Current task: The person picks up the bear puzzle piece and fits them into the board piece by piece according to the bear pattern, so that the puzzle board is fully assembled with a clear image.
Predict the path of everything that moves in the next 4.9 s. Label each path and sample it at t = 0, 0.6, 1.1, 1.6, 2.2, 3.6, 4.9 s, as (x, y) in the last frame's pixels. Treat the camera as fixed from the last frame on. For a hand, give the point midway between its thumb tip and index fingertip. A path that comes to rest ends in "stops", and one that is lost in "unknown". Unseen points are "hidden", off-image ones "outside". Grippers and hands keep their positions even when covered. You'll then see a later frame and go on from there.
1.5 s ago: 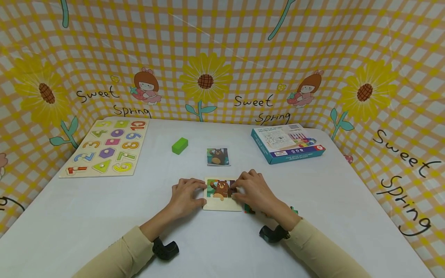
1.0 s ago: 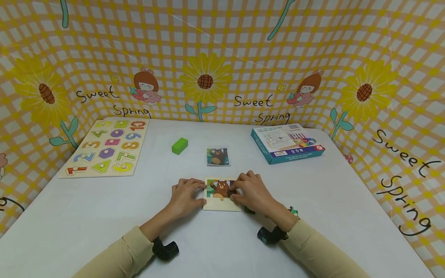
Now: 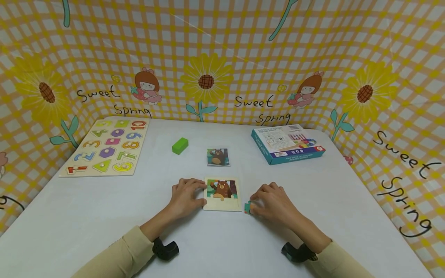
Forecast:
teal corner puzzle piece: (248, 208) (249, 207) (236, 202) (213, 200) stops
orange and brown bear belly puzzle piece: hidden hidden hidden (274, 210) (274, 210) (274, 210) (251, 208)
right hand: (262, 204) (265, 210) (252, 203) (231, 200) (229, 200) (273, 207) (268, 209)

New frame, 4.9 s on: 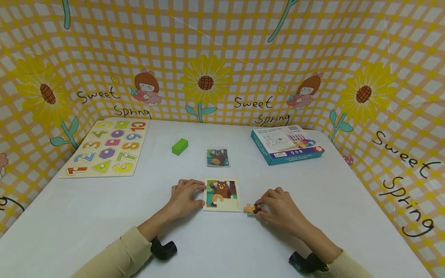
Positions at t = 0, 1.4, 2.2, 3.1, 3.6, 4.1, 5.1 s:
orange and brown bear belly puzzle piece: (251, 208) (221, 201) stops
teal and purple corner puzzle piece: (293, 213) (293, 213) (293, 213) (293, 213) (292, 214) (292, 214) (238, 202)
right hand: (268, 209) (235, 200) (235, 201) (290, 208) (305, 215) (306, 215) (254, 204)

